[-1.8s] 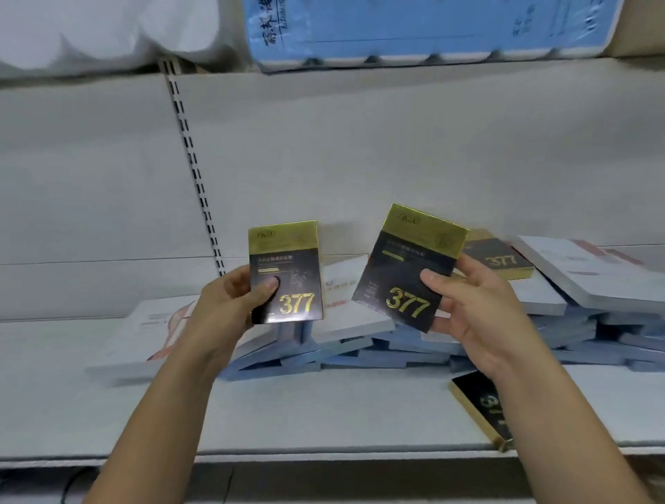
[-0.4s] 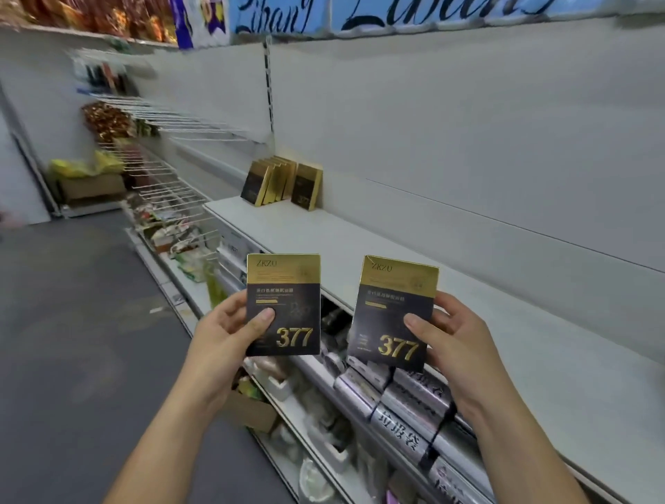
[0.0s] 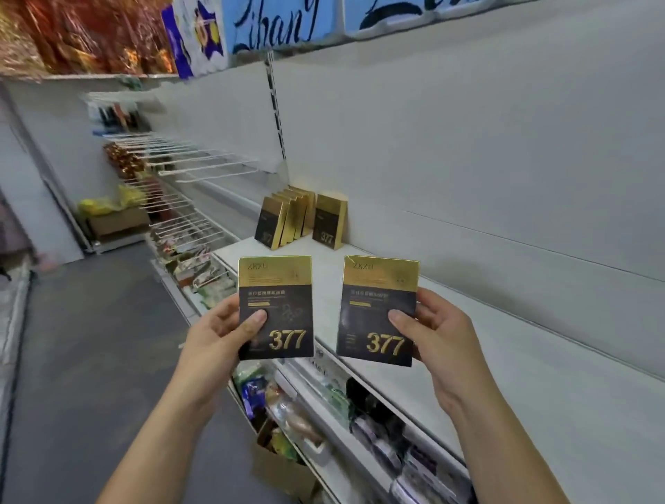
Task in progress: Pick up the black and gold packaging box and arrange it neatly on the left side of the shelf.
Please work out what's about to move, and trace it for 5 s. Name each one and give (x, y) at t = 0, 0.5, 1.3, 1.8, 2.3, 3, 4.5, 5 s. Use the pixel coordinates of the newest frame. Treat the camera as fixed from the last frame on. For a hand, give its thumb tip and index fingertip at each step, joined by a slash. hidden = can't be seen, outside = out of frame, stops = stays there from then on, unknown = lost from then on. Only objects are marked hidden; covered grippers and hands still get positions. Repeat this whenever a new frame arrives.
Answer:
black and gold 377 box: (275, 308) (262, 260) (242, 223) (251, 219) (249, 226) (266, 215) (268, 206) hidden
black and gold 377 box: (377, 311) (328, 270) (292, 246) (300, 227) (315, 217) (292, 193) (292, 193) hidden
left hand: (263, 319)/(263, 296) (254, 270)/(259, 256) (242, 230)/(256, 223) (256, 230)/(266, 220) (258, 237)/(270, 226) (273, 230)/(279, 216) (262, 236)/(293, 223) (310, 489)/(385, 475)
right hand: (394, 318)/(391, 293) (338, 278)/(338, 260) (300, 253)/(307, 241) (308, 230)/(312, 221) (314, 223)/(331, 215) (287, 236)/(293, 225) (286, 245)/(311, 227) outside

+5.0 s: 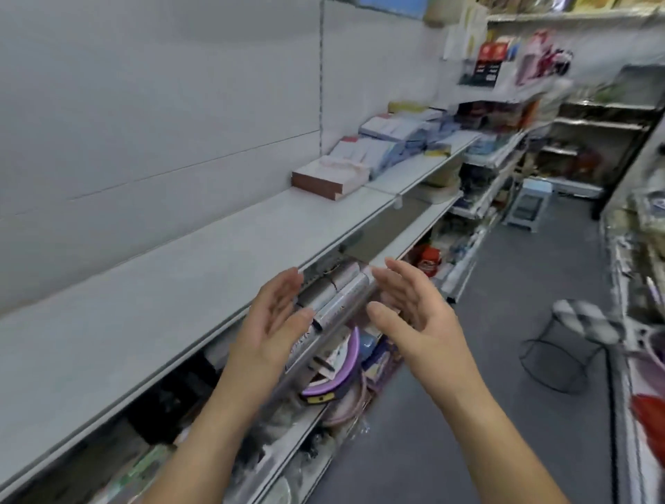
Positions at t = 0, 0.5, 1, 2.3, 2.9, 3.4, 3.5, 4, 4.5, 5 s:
black and gold 377 box: (437, 152) (437, 152) (437, 152) (442, 149) (435, 159) (436, 161) (435, 158) (410, 156) (441, 220) (444, 329)
black and gold 377 box: (407, 107) (407, 107) (407, 107) (407, 107) (409, 107) (412, 91) (417, 88) (423, 110) (427, 161) (418, 221)
left hand: (311, 312)/(303, 270) (424, 244)/(417, 224) (469, 190)/(457, 182) (456, 140)/(440, 140) (458, 150)/(429, 140) (445, 143)/(439, 140) (446, 138)/(437, 135) (442, 133)/(428, 137) (478, 189)/(467, 191) (495, 283)/(480, 295)
right hand: (370, 303)/(385, 257) (445, 247)/(452, 225) (477, 192)/(481, 177) (461, 82)/(454, 80) (417, 103)/(417, 101) (423, 90)/(420, 89) (429, 86)/(425, 85) (437, 104)/(430, 98) (437, 156)/(427, 148) (426, 215)/(413, 206)

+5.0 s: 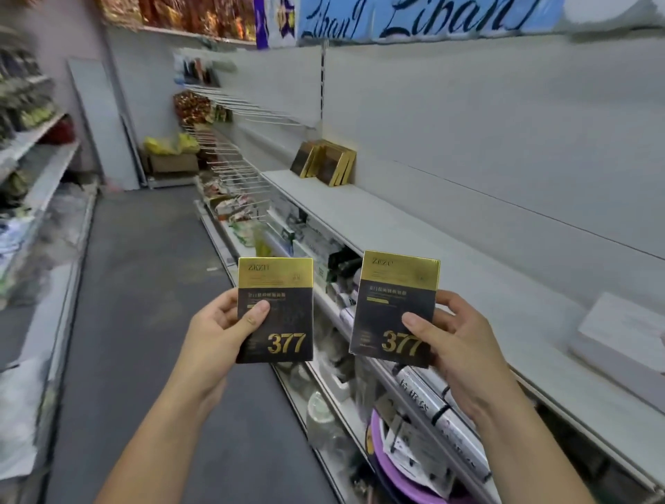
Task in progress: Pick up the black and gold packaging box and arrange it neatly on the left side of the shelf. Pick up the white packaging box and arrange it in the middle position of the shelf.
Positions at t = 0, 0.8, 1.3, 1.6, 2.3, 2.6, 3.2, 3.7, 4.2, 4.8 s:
black and gold 377 box: (275, 310) (241, 208) (233, 173) (258, 164) (270, 138) (274, 143) (284, 146) (305, 154) (294, 141) hidden
black and gold 377 box: (395, 309) (301, 210) (281, 180) (298, 169) (312, 158) (312, 157) (295, 126) (295, 126) (295, 126) hidden
left hand: (266, 305)/(264, 288) (236, 207)/(237, 202) (232, 169)/(238, 173) (256, 163)/(262, 163) (273, 143)/(287, 150) (280, 153)/(289, 151) (290, 157)/(299, 156) (283, 161)/(289, 159) (283, 148)/(295, 148) (313, 187)/(333, 186)
right hand: (405, 318)/(412, 296) (307, 216)/(312, 208) (290, 186)/(296, 181) (306, 177)/(312, 173) (321, 167)/(331, 165) (322, 165)/(334, 163) (297, 166)/(302, 158) (318, 170)/(328, 167) (312, 160)/(326, 158) (308, 198)/(324, 191)

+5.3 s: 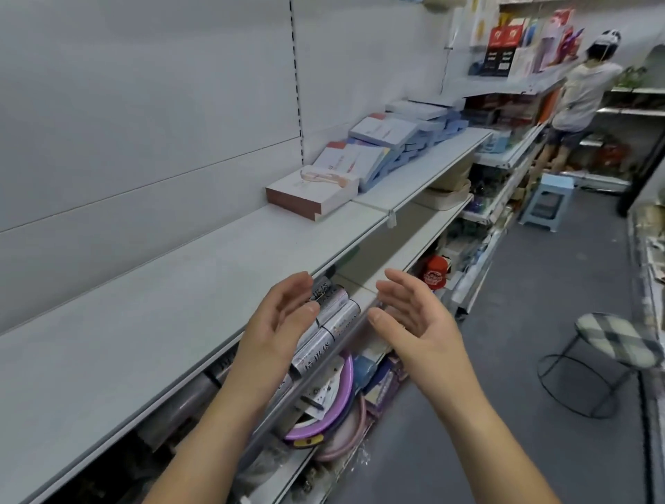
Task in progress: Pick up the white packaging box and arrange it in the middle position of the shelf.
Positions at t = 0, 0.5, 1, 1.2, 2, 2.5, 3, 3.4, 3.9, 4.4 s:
white MARUBI box with rose-gold bottle picture: (313, 187) (313, 187) (313, 187) (313, 187) (289, 180) (269, 184) (258, 193) (253, 197) (241, 195) (226, 197)
white MARUBI box with rose-gold bottle picture: (309, 206) (309, 206) (309, 206) (309, 206) (309, 206) (308, 205) (305, 211) (298, 223) (301, 229) (302, 220)
left hand: (319, 302)/(312, 273) (366, 207)/(359, 194) (355, 175)/(352, 163) (315, 180)/(297, 177) (310, 161)/(274, 183) (274, 175)/(258, 178) (257, 188)/(249, 184) (251, 194)/(241, 187) (238, 194)/(225, 185) (221, 200)/(207, 187)
right hand: (370, 313)/(384, 272) (396, 212)/(402, 189) (400, 167)/(394, 151) (387, 160)/(380, 143) (350, 157)/(341, 147) (333, 185)/(334, 187) (322, 187)/(329, 195) (308, 206)/(307, 194) (313, 204)/(315, 196) (311, 188)/(306, 174)

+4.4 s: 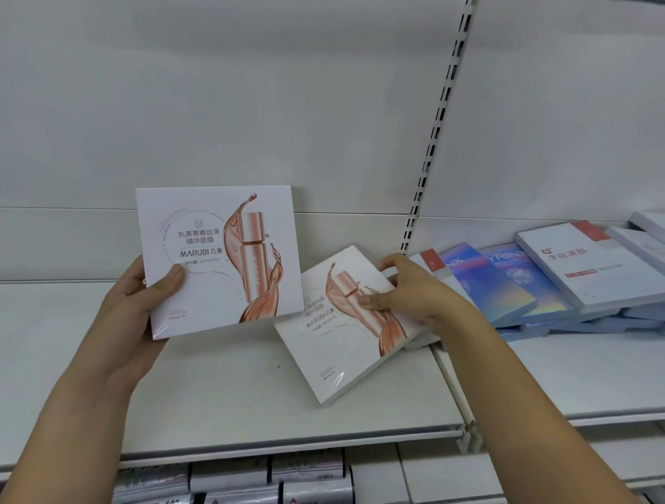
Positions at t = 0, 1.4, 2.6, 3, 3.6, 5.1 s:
white MARUBI box with rose-gold bottle picture: (221, 261) outside outside outside outside outside
white MARUBI box with rose-gold bottle picture: (349, 323) (6, 375) outside outside outside outside
right hand: (357, 300)/(373, 273) outside/(20, 335) outside outside outside outside

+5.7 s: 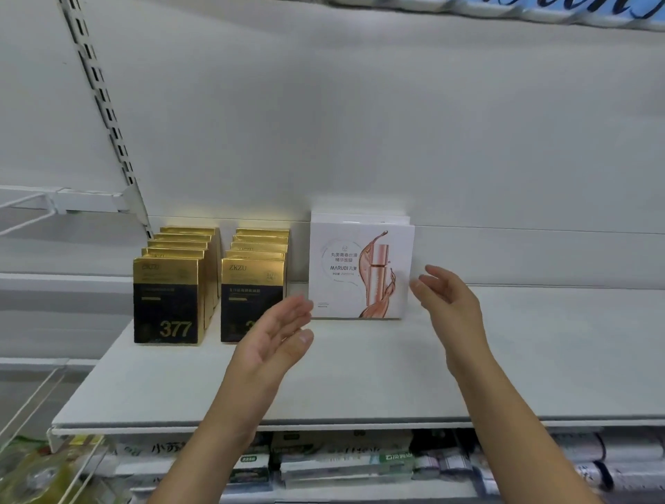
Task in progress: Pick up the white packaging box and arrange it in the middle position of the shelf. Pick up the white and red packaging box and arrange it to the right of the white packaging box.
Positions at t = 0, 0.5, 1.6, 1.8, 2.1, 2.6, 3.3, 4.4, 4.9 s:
white and red box: hidden outside outside outside outside outside outside outside (600, 433)
white and red box: hidden outside outside outside outside outside outside outside (587, 341)
left hand: (317, 331)/(304, 295) (512, 376)/(508, 332) outside outside outside outside outside outside (622, 427)/(559, 407)
right hand: (413, 281)/(424, 265) (639, 414)/(659, 371) outside outside outside outside outside outside (645, 347)/(625, 323)

